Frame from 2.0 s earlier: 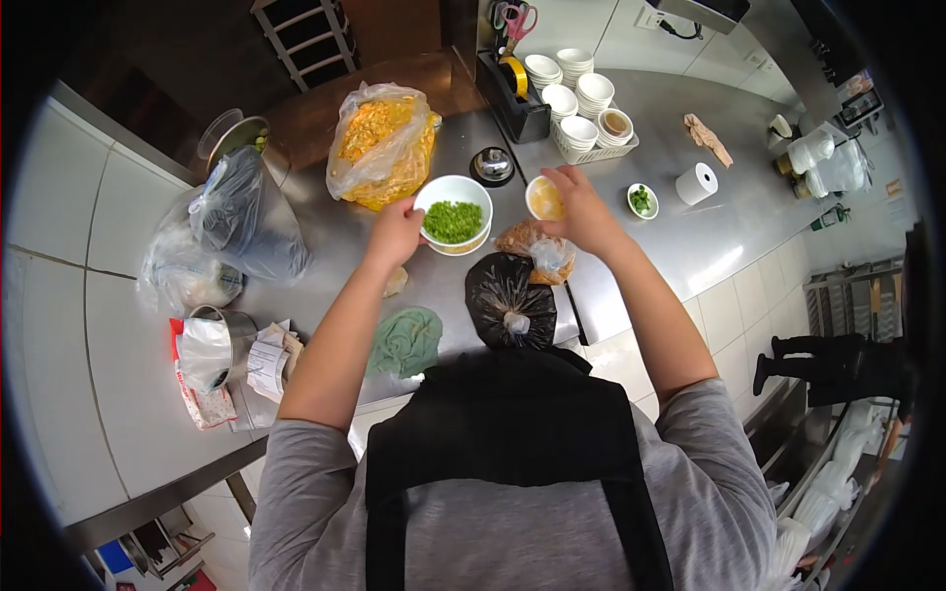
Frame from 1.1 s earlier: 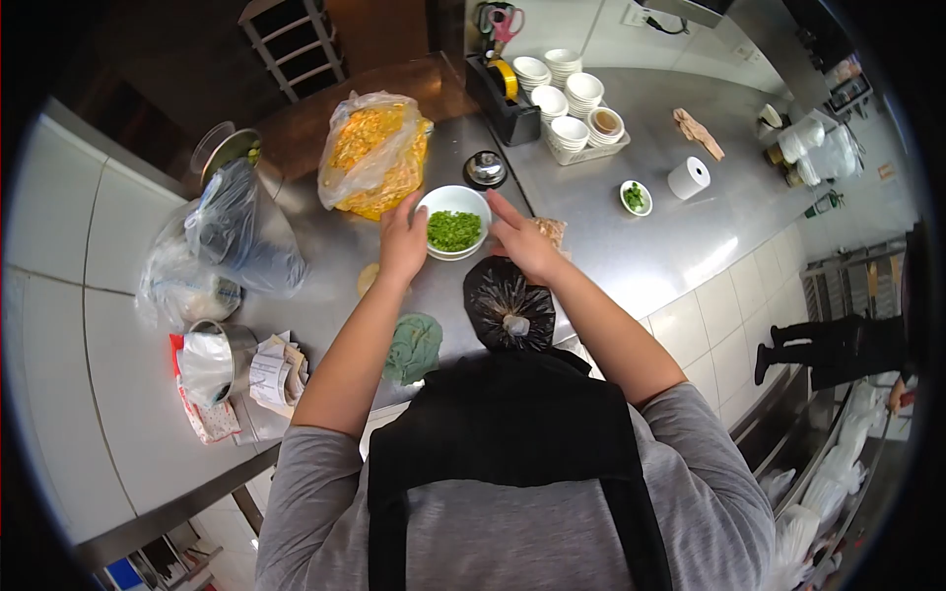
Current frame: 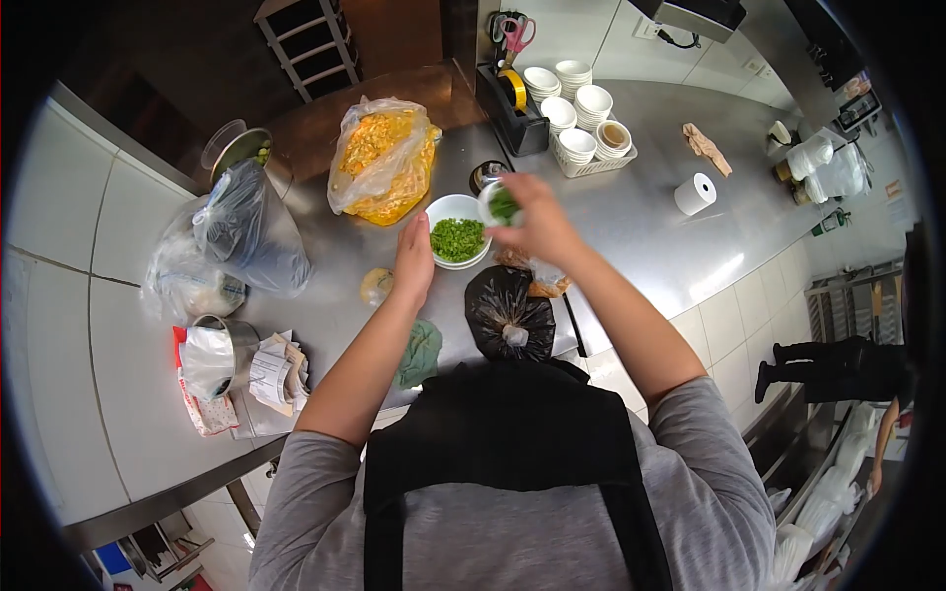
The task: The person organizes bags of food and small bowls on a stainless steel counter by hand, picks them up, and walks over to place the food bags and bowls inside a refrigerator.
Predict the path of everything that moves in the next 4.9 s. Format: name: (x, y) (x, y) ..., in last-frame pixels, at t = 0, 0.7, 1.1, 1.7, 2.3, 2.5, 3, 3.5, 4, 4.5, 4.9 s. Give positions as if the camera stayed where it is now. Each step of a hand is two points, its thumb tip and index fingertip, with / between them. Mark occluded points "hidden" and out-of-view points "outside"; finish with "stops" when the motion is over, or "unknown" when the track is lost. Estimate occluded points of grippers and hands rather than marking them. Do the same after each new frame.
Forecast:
white bowl of chopped green onions: (457, 230) (455, 234) (455, 234) (455, 234) (454, 227) (454, 226) (426, 313) (390, 553) outside outside outside
larger white bowl of yellow minced food: (461, 264) (461, 264) (461, 264) (461, 264) (473, 251) (475, 248) (466, 312) (402, 525) outside outside outside
small white dish of herb leaves: (501, 204) (457, 225) (457, 225) (457, 225) (455, 220) (454, 221) (426, 303) (383, 555) outside outside outside
tied bag of dark sauce: (508, 313) (504, 313) (510, 320) (505, 312) (532, 313) (533, 314) (526, 300) (445, 297) (338, 473) (258, 561) (237, 583)
clear bag of brown food: (541, 275) (541, 275) (540, 268) (607, 231) (607, 231) (607, 231) (607, 231) (607, 231) hidden hidden hidden
small clear bag of pale yellow food: (377, 287) (377, 287) (377, 287) (377, 287) (377, 287) (377, 287) (377, 287) (371, 304) (301, 517) (283, 580) outside
left hand: (419, 215)/(422, 216) (450, 262)/(409, 229) (514, 343)/(516, 317) (426, 270)/(423, 264) (434, 234)/(445, 225) (435, 237)/(448, 228) (405, 329)/(422, 307) (393, 568)/(388, 543) outside outside outside
right hand: (491, 233)/(501, 176) (521, 344)/(511, 305) (555, 265)/(558, 247) (497, 366)/(486, 313) (562, 291)/(561, 303) (566, 290)/(561, 300) (528, 275)/(531, 268) (370, 302)/(367, 288) (298, 512)/(292, 495) (287, 573)/(282, 562) outside/(220, 586)

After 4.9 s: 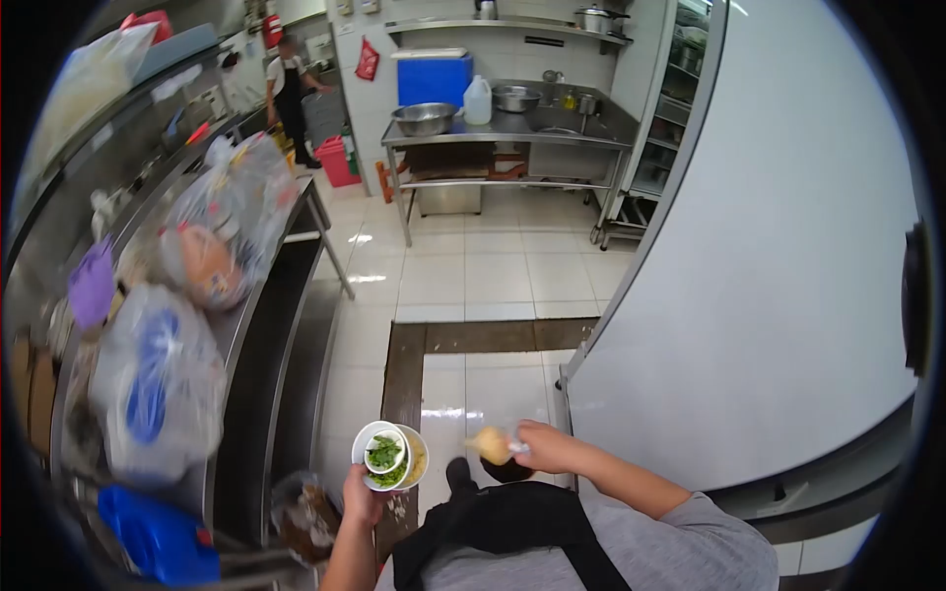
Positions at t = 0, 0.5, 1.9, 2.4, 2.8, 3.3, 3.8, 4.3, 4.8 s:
white bowl of chopped green onions: (383, 457) (448, 253) (614, 156) (681, 176) (716, 194) (731, 211) (725, 227) (719, 223) (741, 240)
larger white bowl of yellow minced food: (414, 458) (469, 265) (618, 167) (680, 183) (711, 198) (723, 213) (712, 227) (704, 222) (726, 237)
small white dish of herb leaves: (383, 451) (452, 246) (618, 155) (683, 175) (718, 193) (733, 211) (727, 225) (721, 220) (743, 237)
tied bag of dark sauce: (506, 465) (585, 329) (771, 170) (800, 207) (776, 178) (670, 114) (561, 144) (562, 162) (638, 142)
small clear bag of pale yellow food: (492, 445) (585, 296) (783, 162) (787, 172) (789, 180) (670, 107) (551, 125) (603, 118) (671, 115)
glass refrigerator door: hidden hidden (774, 158) (787, 240) (767, 214) (705, 117) (655, 112) (738, 77) (738, 77)
left hand: (363, 466)/(381, 454) (432, 253)/(444, 258) (611, 153)/(613, 162) (678, 174)/(681, 181) (715, 192)/(715, 199) (734, 212)/(732, 219) (730, 226)/(724, 233) (725, 221)/(719, 229) (748, 238)/(739, 247)
right hand: (515, 457)/(519, 443) (589, 305)/(594, 304) (789, 148)/(793, 149) (819, 188)/(823, 193) (796, 167)/(804, 169) (666, 91)/(670, 81) (548, 127)/(544, 132) (546, 152)/(543, 159) (618, 212)/(612, 213)

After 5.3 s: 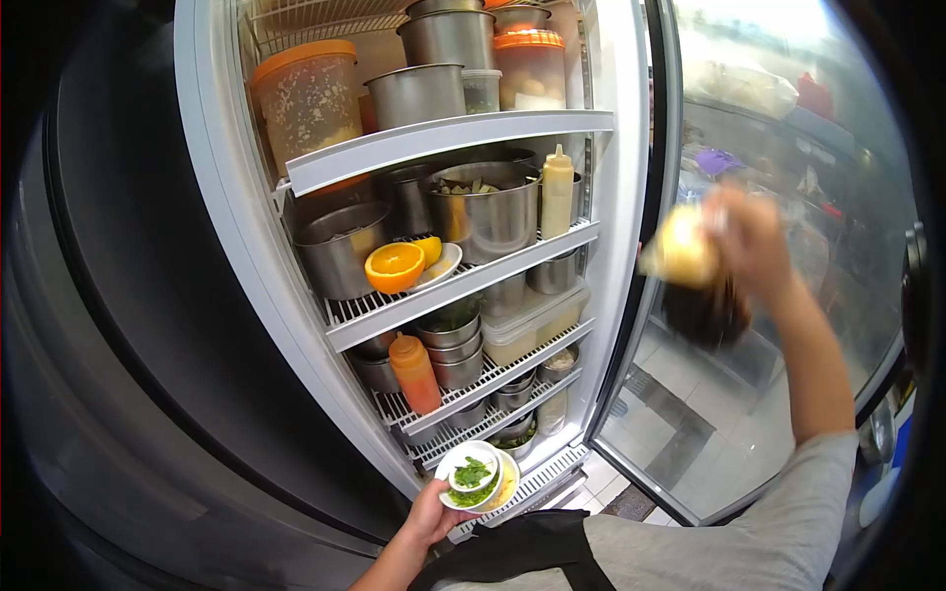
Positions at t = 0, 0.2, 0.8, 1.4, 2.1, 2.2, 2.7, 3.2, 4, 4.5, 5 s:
white bowl of chopped green onions: (470, 477) (456, 472) (460, 454) (488, 432) (479, 432) (478, 432) (472, 432) (474, 432) (421, 399) (382, 370) (375, 401)
larger white bowl of yellow minced food: (501, 485) (489, 481) (493, 448) (521, 432) (512, 434) (511, 434) (505, 436) (507, 432) (471, 406) (431, 385) (428, 410)
small white dish of herb leaves: (471, 471) (458, 467) (455, 450) (482, 431) (476, 430) (475, 430) (471, 430) (472, 429) (412, 390) (370, 365) (368, 396)
tied bag of dark sauce: (705, 307) (655, 136) (538, 96) (557, 136) (558, 78) (558, 82) (525, 95) (540, 104) (547, 102) stops
small clear bag of pale yellow food: (683, 247) (596, 43) (487, 68) (469, 97) (479, 95) stops
left hand: (452, 482)/(472, 470) (437, 478)/(457, 469) (446, 464)/(457, 448) (472, 440)/(484, 426) unknown
right hand: (700, 224)/(708, 211) (608, 21)/(605, 7) (490, 50)/(494, 51) (487, 105)/(486, 91) (552, 45)/(549, 53) (557, 52)/(561, 60) (511, 62)/(516, 70) (548, 95)/(550, 96) (456, 95)/(459, 62) (465, 268)/(451, 260) (464, 267)/(460, 258)

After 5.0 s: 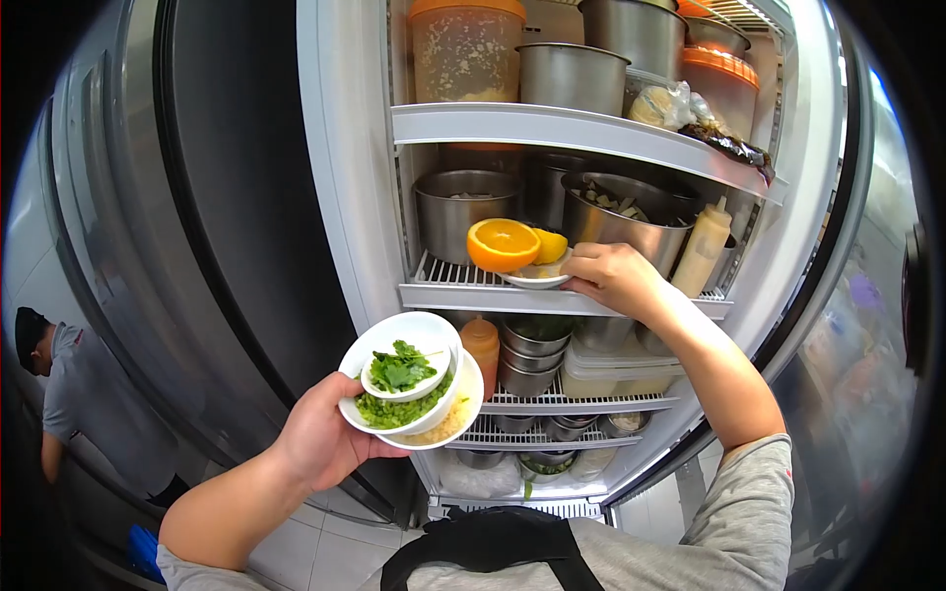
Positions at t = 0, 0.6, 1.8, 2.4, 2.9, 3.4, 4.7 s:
white bowl of chopped green onions: (401, 378) (381, 364) (542, 234) (530, 238) stops
larger white bowl of yellow minced food: (446, 414) (429, 398) (535, 268) stops
small white dish of herb leaves: (404, 366) (384, 349) (544, 221) (532, 226) stops
small plate with cut orange and lemon: (520, 254) (547, 236) (640, 203) (647, 212) (627, 145) outside (554, 33)
left hand: (359, 379)/(405, 372) (345, 362)/(391, 361) (511, 217)/(528, 238) (493, 227)/(498, 242) (666, 217)/(624, 27) outside (551, 24)/outside
right hand: (571, 288)/(572, 277) (603, 278)/(610, 263) (696, 251)/(705, 237) (703, 265)/(712, 252) (711, 213)/(720, 202) (634, 33)/(638, 21) (702, 49)/(713, 46)

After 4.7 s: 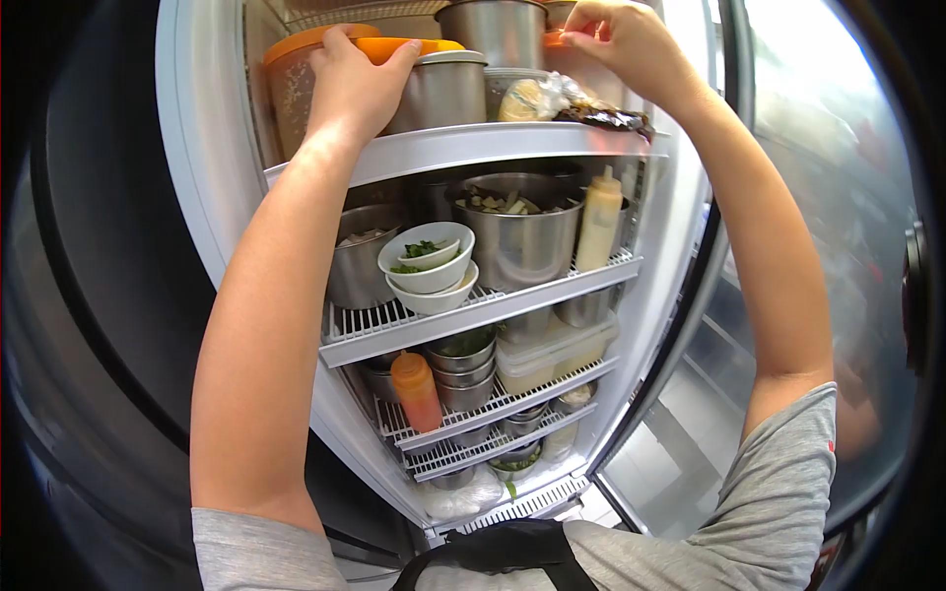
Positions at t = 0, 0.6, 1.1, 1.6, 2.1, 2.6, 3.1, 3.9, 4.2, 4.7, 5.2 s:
white bowl of chopped green onions: (427, 263) (427, 263) (427, 263) (443, 261) (444, 252) (441, 258) (439, 261) (407, 245) (391, 219) (365, 228) (414, 240)
larger white bowl of yellow minced food: (435, 295) (435, 295) (435, 295) (435, 295) (455, 286) (451, 294) (434, 295) stops
small white dish of yellow minced food: hidden hidden hidden hidden hidden hidden hidden (413, 309) (434, 279) (440, 250) (493, 201)
small white dish of herb leaves: (427, 253) (427, 253) (427, 253) (439, 249) (439, 246) (434, 251) (434, 252) (399, 232) (386, 210) (364, 219) (415, 231)
glass refrigerator door: (828, 288) (814, 334) (817, 324) (832, 374) (834, 405) (835, 419) (823, 437) (829, 369) stops
left hand: (412, 45)/(347, 29) (359, 45)/(278, 7) (525, 442)/(528, 426) (424, 289)/(419, 276) (463, 309)/(430, 264) (460, 302)/(390, 230) (411, 291)/(410, 277) (371, 280)/(369, 268) (367, 257)/(367, 249) (353, 272)/(354, 261) (398, 276)/(400, 268)

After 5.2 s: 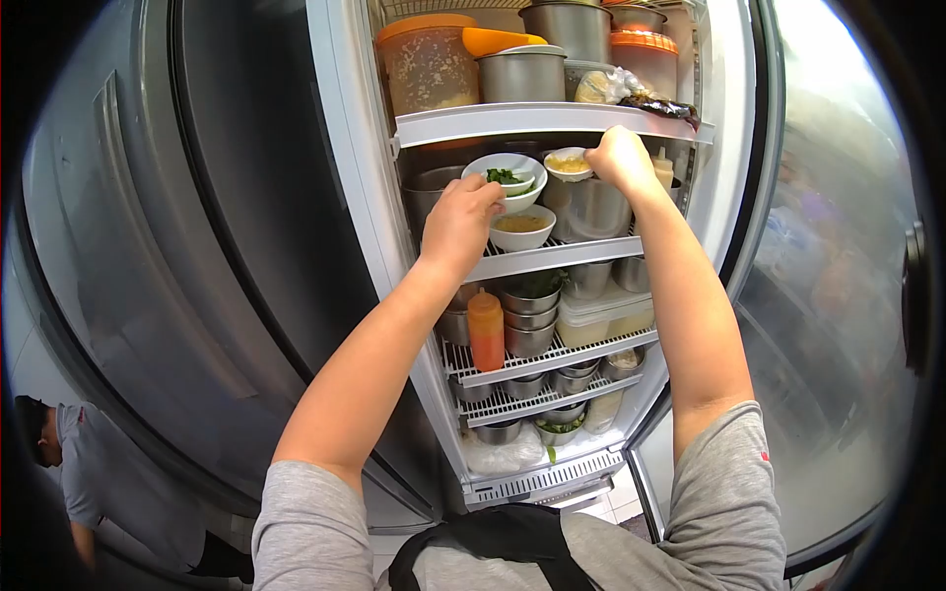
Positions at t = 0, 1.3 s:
white bowl of chopped green onions: (507, 186) (516, 214)
small white dish of yellow minced food: (569, 164) (523, 201)
small white dish of herb leaves: (508, 179) (518, 211)
left hand: (496, 206)/(498, 200) (451, 490)/(452, 473)
right hand: (592, 157)/(603, 153) (673, 582)/(664, 583)

